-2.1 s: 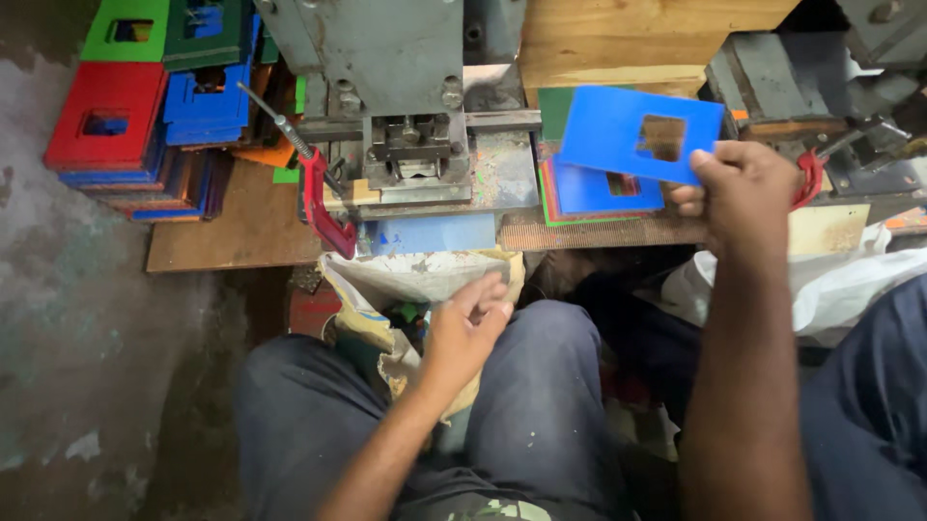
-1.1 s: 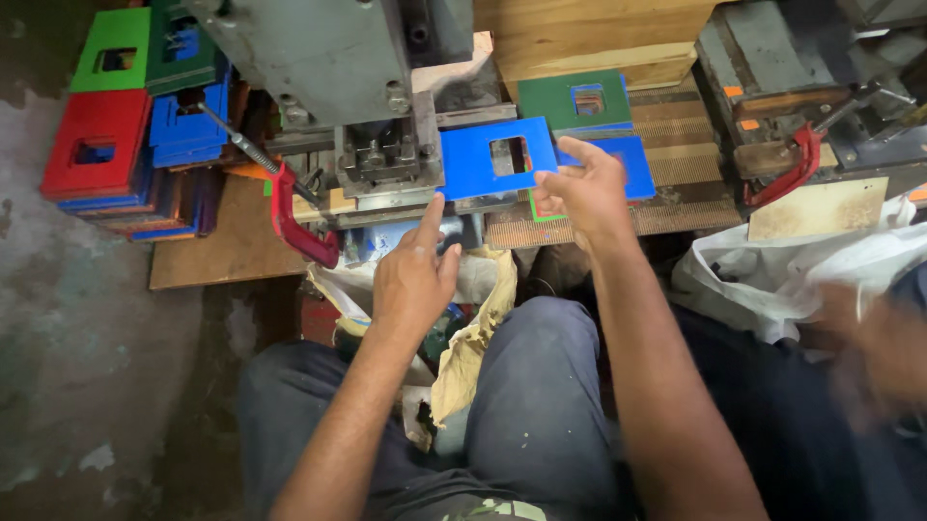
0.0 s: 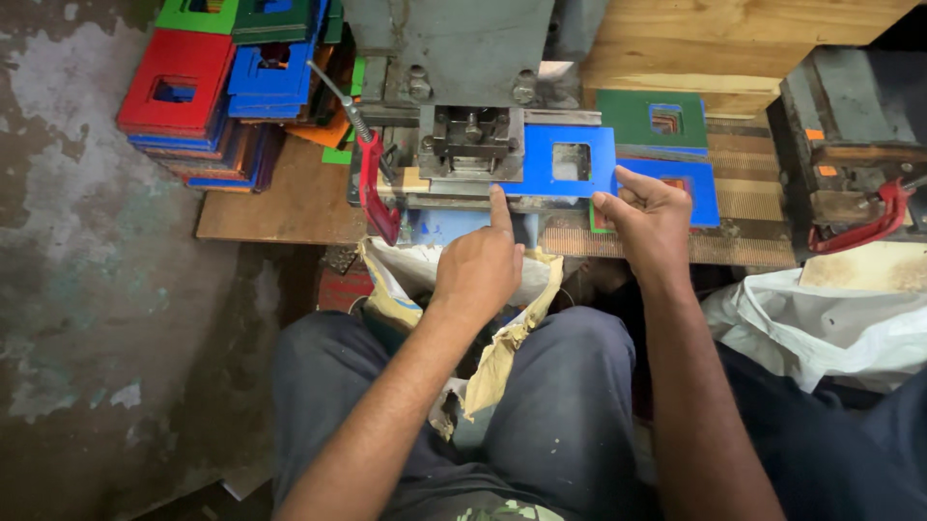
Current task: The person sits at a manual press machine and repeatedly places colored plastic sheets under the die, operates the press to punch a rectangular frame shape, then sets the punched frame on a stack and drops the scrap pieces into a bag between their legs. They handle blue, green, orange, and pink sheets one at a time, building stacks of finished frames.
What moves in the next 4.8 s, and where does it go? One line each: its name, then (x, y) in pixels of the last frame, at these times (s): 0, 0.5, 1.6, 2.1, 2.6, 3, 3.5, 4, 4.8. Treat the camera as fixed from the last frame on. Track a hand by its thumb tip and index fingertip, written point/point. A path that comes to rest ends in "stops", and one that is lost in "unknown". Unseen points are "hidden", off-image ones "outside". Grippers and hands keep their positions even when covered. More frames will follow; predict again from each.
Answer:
blue plastic sheet with window: (556, 161) (525, 160) (498, 162) (497, 161) (495, 156) (497, 157) (497, 156) (519, 183) (345, 330)
left hand: (520, 252)/(490, 188) (506, 251)/(458, 189) (471, 239)/(423, 183) (478, 244)/(427, 178) (485, 318)/(478, 287) (483, 316)/(477, 286) (484, 314)/(478, 288) (473, 283)/(475, 266) (282, 354)/(286, 339)
right hand: (596, 196)/(611, 167) (566, 194)/(583, 169) (534, 196)/(557, 170) (535, 192)/(560, 165) (542, 179)/(553, 160) (549, 173)/(550, 161) (550, 170)/(557, 154) (570, 204)/(575, 178) (683, 194)/(724, 211)

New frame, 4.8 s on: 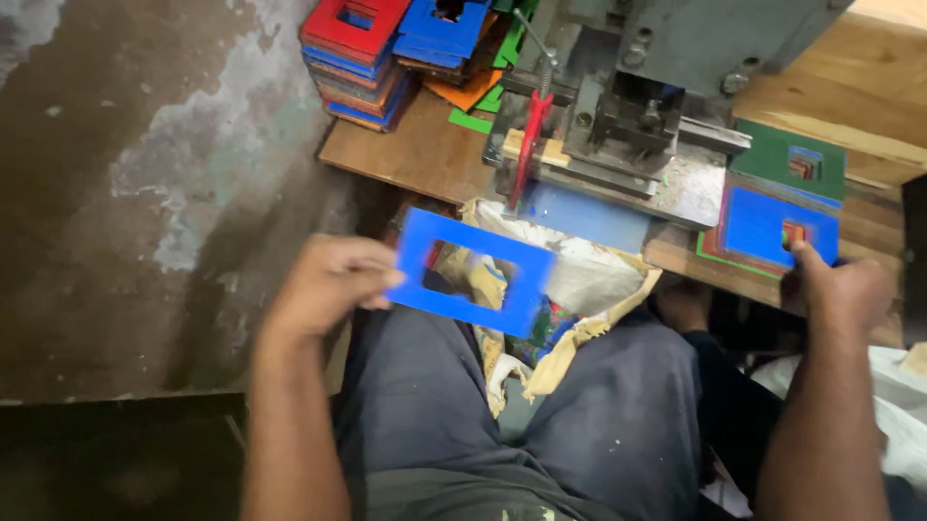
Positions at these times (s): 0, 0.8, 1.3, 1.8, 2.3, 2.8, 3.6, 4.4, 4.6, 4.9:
blue plastic sheet with window: (471, 272) (423, 155) (430, 151) (406, 105) (436, 36) (445, 9) stops
blue plastic sheet with window: (781, 232) (816, 240) (838, 219) (833, 223) (827, 223) (834, 214) (718, 181) (709, 181) stops
left hand: (394, 281)/(398, 269) (417, 190)/(415, 190) (411, 193)/(410, 193) (372, 165)/(369, 166) (436, 78)/(433, 79) (445, 46)/(444, 60) (641, 248)/(652, 193) (623, 243)/(637, 186) (618, 246)/(630, 183) (622, 249)/(629, 183)
right hand: (794, 247)/(831, 276) (879, 254)/(869, 266) (907, 247)/(878, 252) (897, 251)/(876, 259) (890, 249)/(864, 256) (900, 252)/(874, 253) (759, 211)/(744, 208) (737, 207)/(731, 201) (728, 224)/(747, 185) (730, 226)/(750, 198)

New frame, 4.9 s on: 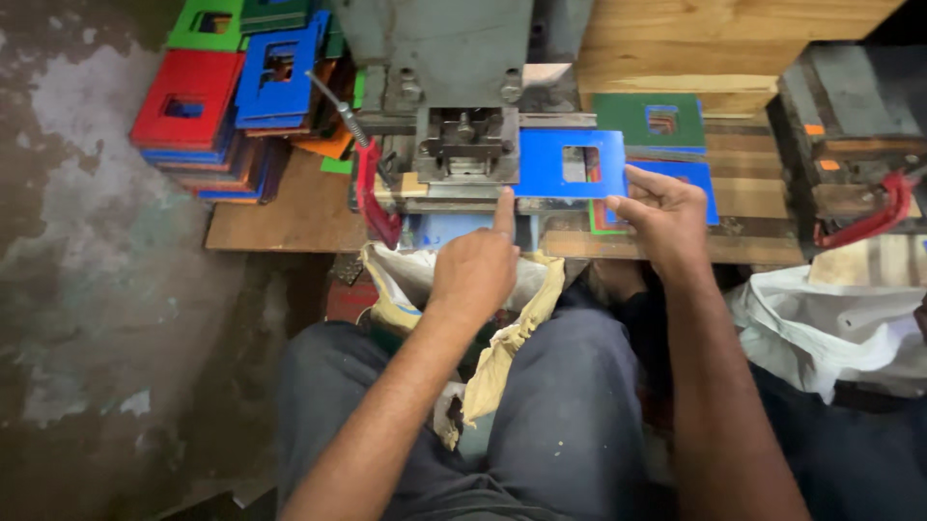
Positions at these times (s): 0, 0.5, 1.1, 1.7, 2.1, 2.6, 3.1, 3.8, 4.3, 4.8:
blue plastic sheet with window: (568, 162) (499, 164) (493, 164) (495, 161) (493, 161) (495, 161) (502, 164) (518, 172) (500, 284) (193, 154)
left hand: (516, 253)/(501, 189) (467, 258)/(435, 191) (472, 249)/(426, 191) (467, 244)/(427, 186) (470, 243)/(427, 186) (481, 269)/(445, 216) (486, 308)/(473, 300) (474, 292)/(471, 275) (440, 305)/(445, 302) (161, 208)/(166, 211)
right hand: (610, 200)/(621, 167) (546, 204)/(564, 170) (535, 201)/(555, 168) (535, 199)/(555, 164) (535, 198)/(555, 164) (553, 185)/(561, 165) (557, 177)/(565, 165) (568, 192)/(569, 174) (615, 264)/(612, 244) (697, 189)/(736, 208)

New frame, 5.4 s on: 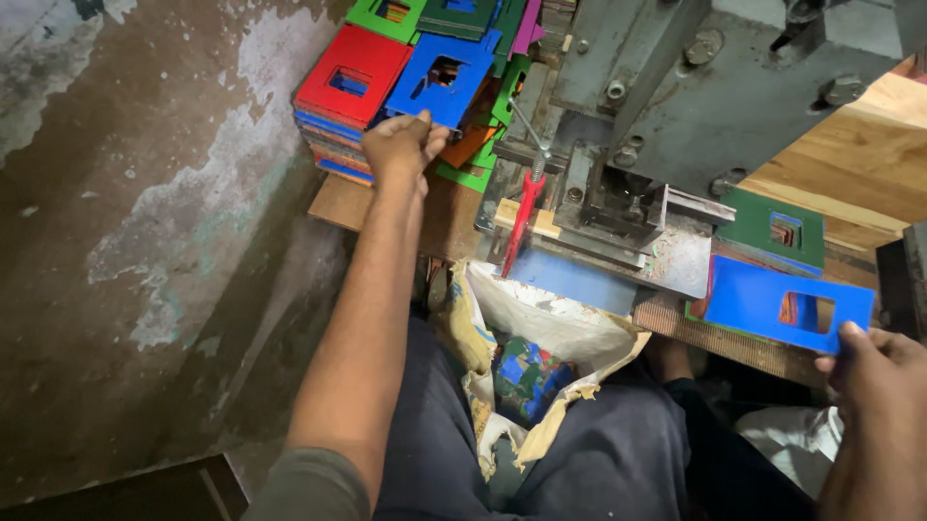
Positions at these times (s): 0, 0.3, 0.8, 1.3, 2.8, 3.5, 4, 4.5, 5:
blue plastic sheet with window: (788, 305) (837, 311) (736, 284) (714, 260) (716, 258) (716, 257) (708, 254) (660, 239) (631, 232)
left hand: (427, 112)/(427, 118) (433, 103)/(433, 113) (516, 251)/(516, 256) (630, 314)/(640, 266) (625, 324)/(631, 260) (628, 325)/(630, 260) (633, 323)/(621, 257) (618, 317)/(575, 245) (596, 309)/(552, 235)
right hand: (853, 327)/(838, 344) (912, 351)/(885, 347) (790, 311)/(772, 306) (745, 282)/(726, 277) (728, 299)/(749, 275) (727, 298)/(749, 273) (723, 296)/(740, 270) (678, 279)/(696, 273) (651, 272)/(676, 256)

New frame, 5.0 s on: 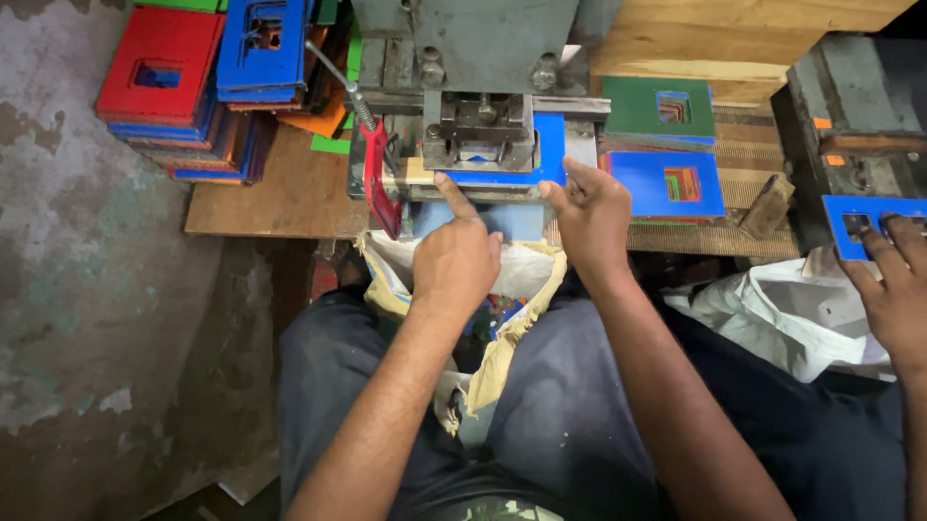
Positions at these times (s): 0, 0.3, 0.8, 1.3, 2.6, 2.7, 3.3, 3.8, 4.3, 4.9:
blue plastic sheet with window: (501, 151) (502, 149) (502, 150) (502, 149) (501, 148) (501, 148) (546, 249) (395, 255) (260, 51) (266, 32)
left hand: (498, 238)/(430, 177) (498, 239)/(429, 178) (496, 239)/(430, 179) (493, 242)/(429, 177) (485, 295)/(454, 247) (484, 298)/(453, 248) (480, 267)/(484, 251) (305, 289)/(306, 272) (237, 97)/(228, 103) (262, 73)/(263, 78)
right hand: (541, 185)/(562, 162) (542, 186)/(568, 159) (542, 187)/(564, 159) (542, 188)/(564, 162) (553, 173)/(564, 152) (553, 174)/(564, 150) (612, 266)/(612, 234) (698, 200)/(730, 192) (703, 188)/(723, 195) (735, 188)/(742, 201)

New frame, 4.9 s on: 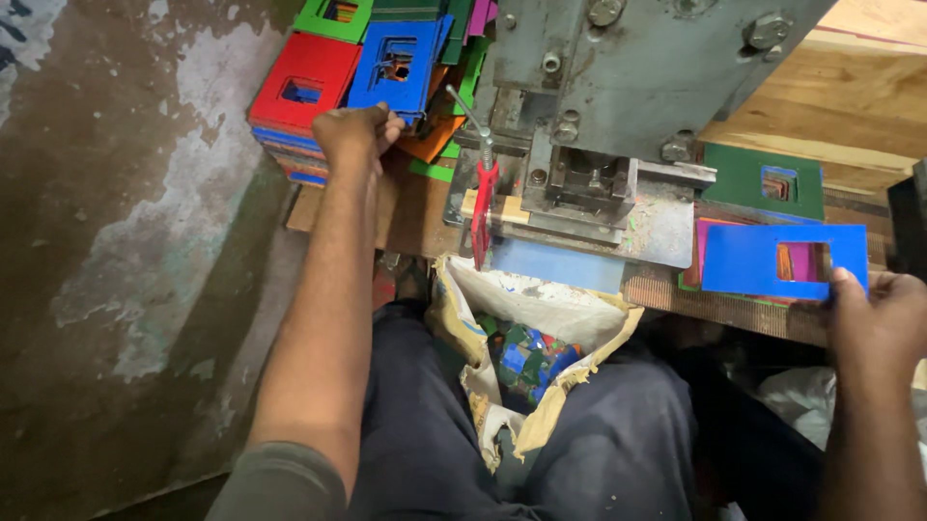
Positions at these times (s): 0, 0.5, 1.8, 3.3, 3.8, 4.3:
blue plastic sheet with window: (784, 260) (762, 248) (597, 205) stops
left hand: (382, 101)/(382, 105) (425, 210)/(427, 233) (532, 288)/(533, 220) (535, 370)/(529, 346) (529, 366)/(525, 345) (528, 365)/(522, 346)
right hand: (840, 279)/(846, 294) (822, 278)/(805, 266) (633, 237)/(655, 208) (649, 221)/(668, 207) (646, 218)/(660, 204) (643, 220)/(655, 204)

